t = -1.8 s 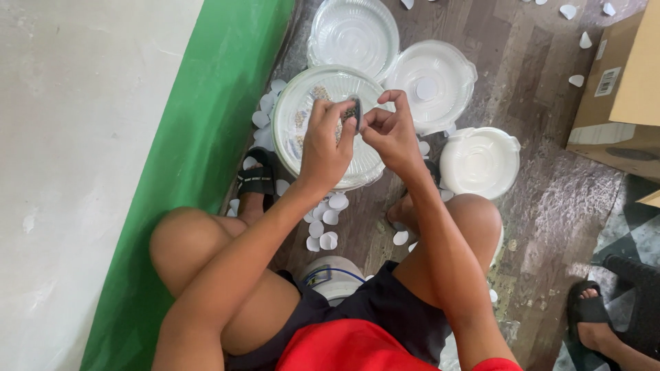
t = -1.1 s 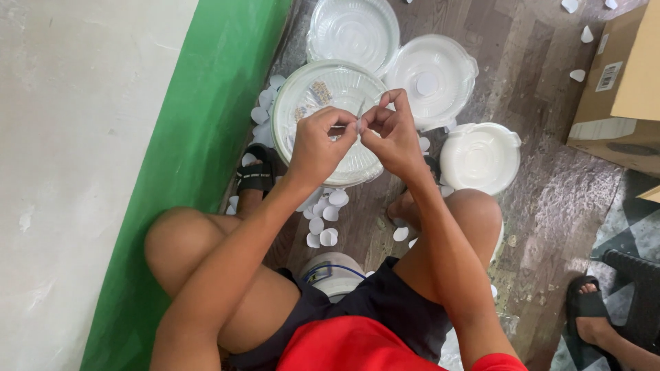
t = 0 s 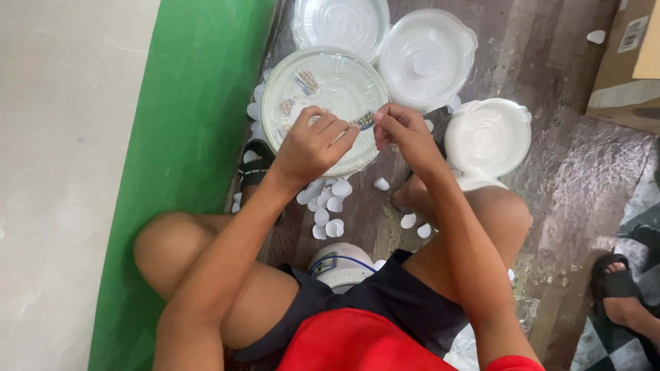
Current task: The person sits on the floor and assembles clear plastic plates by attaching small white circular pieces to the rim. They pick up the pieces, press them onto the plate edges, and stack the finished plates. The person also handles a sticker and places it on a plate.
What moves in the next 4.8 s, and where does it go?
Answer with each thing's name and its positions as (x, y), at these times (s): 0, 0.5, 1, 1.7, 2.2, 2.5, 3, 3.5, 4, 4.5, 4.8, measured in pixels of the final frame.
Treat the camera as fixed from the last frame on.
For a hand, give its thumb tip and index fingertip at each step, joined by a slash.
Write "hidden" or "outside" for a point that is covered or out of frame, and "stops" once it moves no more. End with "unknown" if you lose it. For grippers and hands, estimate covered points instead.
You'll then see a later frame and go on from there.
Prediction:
Happy New Year sticker: (364, 121) (348, 101) (337, 105) (344, 90) (334, 111) (332, 114) (333, 113) (329, 113) stops
left hand: (355, 127)/(353, 131) (325, 92)/(325, 92) (322, 97)/(325, 88) (322, 85)/(315, 74) (309, 107)/(310, 90) (308, 108)/(307, 87) (310, 109)/(305, 81) (310, 109)/(309, 90) (307, 106)/(308, 89) (341, 119)/(306, 91) (303, 104)/(299, 96)
right hand: (376, 116)/(371, 127) (366, 106)/(365, 112) (347, 116)/(348, 119) (357, 103)/(357, 100) (352, 110)/(351, 113) (350, 113)/(349, 118) (349, 114)/(351, 120) (343, 112)/(348, 119) (346, 113)/(361, 113) (348, 125)/(352, 112) (360, 127)/(362, 115)

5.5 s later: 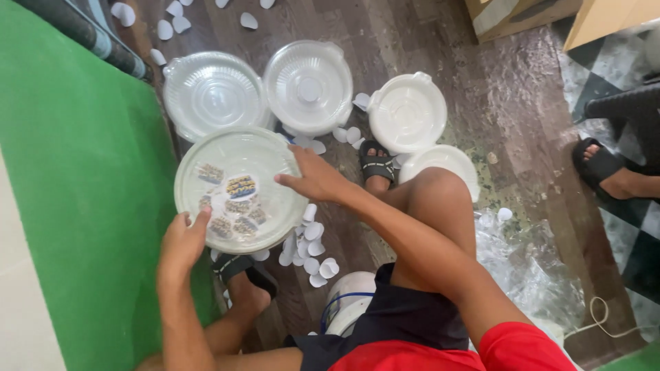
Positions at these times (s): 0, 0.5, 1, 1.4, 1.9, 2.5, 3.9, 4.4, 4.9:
Happy New Year sticker: (241, 188) (241, 188) (203, 176) (205, 164) (206, 101) (284, 56) (305, 95) stops
clear plastic plate: (242, 188) (240, 191) (213, 198) (188, 181) (197, 122) (272, 70) (305, 92) stops
left hand: (208, 208)/(189, 216) (220, 207)/(187, 203) (132, 211)/(131, 208) (120, 211)/(99, 197) (164, 161)/(163, 146) (238, 214)/(212, 189) (254, 215)/(218, 189) (292, 180)/(262, 154) (321, 180)/(304, 153)
right hand: (271, 177)/(286, 144) (277, 187)/(284, 159) (279, 168)/(270, 156) (250, 233)/(233, 154) (262, 130)/(255, 104) (331, 64)/(334, 56) (328, 85)/(339, 66) (359, 97)/(349, 79) (383, 149)/(386, 134)

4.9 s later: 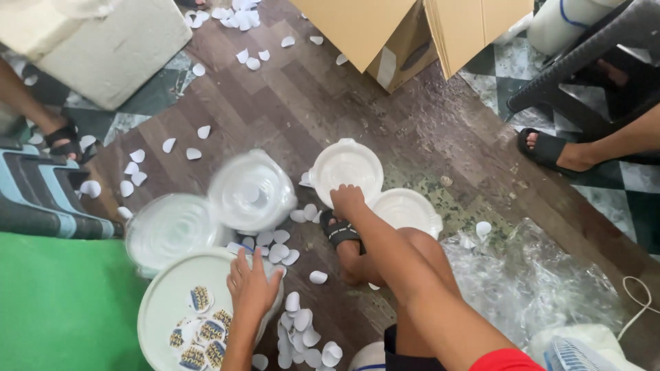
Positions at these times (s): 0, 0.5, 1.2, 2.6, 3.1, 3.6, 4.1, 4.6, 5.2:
clear plastic plate: (346, 172) (346, 172) (346, 172) (353, 173) (353, 174) (350, 171) (408, 172) (341, 226) (142, 304)
left hand: (279, 269)/(258, 250) (283, 268)/(278, 257) (277, 261)/(283, 254) (283, 279)/(280, 268) (287, 276)/(283, 266) (285, 284)/(281, 275) (289, 293)/(285, 283) (286, 312)/(213, 267) (100, 355)/(108, 352)
right hand: (338, 214)/(336, 200) (358, 217)/(354, 212) (353, 216)/(352, 211) (358, 210)/(356, 203) (357, 205)/(355, 201) (352, 201)/(357, 198) (371, 191)/(374, 199) (298, 273)/(295, 263) (260, 288)/(264, 283)

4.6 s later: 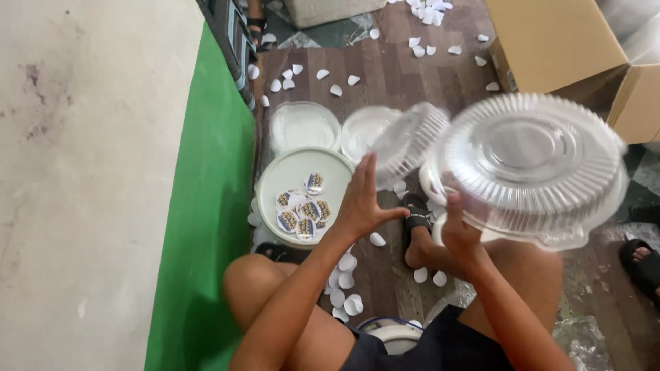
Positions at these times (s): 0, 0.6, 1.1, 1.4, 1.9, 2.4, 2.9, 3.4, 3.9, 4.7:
clear plastic plate: (528, 165) (317, 144) (327, 185) (324, 196) (396, 118) (419, 137) (385, 167) (329, 188) stops
Happy New Year sticker: (315, 183) (315, 183) (315, 183) (315, 183) (315, 183) (315, 183) (322, 181) (279, 154) (343, 171) (381, 164)
left hand: (414, 215)/(375, 151) (270, 158)/(272, 162) (273, 176)/(273, 168) (278, 191)/(276, 175) (313, 189)/(303, 185) (320, 193)/(309, 171) (320, 181)/(315, 185) (272, 162)/(277, 170) (342, 171)/(335, 174) (387, 168)/(379, 174)
right hand: (449, 189)/(443, 184) (374, 198)/(377, 198) (371, 172)/(374, 152) (364, 177)/(367, 171) (443, 131)/(426, 127) (468, 144)/(454, 141) (420, 163)/(424, 155) (350, 182)/(366, 172) (365, 181)/(371, 168) (385, 160)/(378, 156)

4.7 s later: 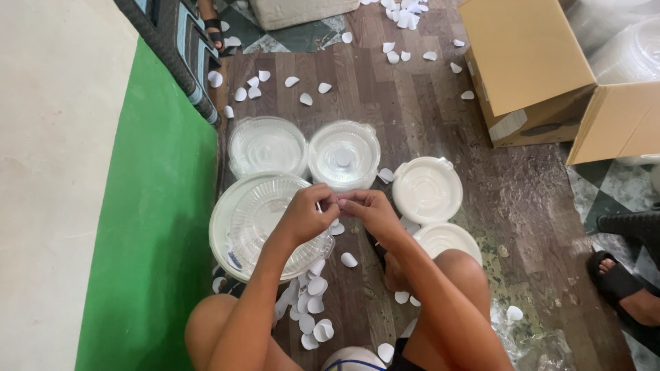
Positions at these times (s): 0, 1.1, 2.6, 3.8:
Happy New Year sticker: (332, 205) (304, 210) (305, 212) (302, 207)
left hand: (339, 209)/(330, 216) (305, 206)/(303, 204) (306, 206)/(300, 205) (303, 200)/(300, 200)
right hand: (336, 201)/(330, 194) (306, 207)/(303, 200) (311, 208)/(308, 203) (307, 202)/(304, 196)

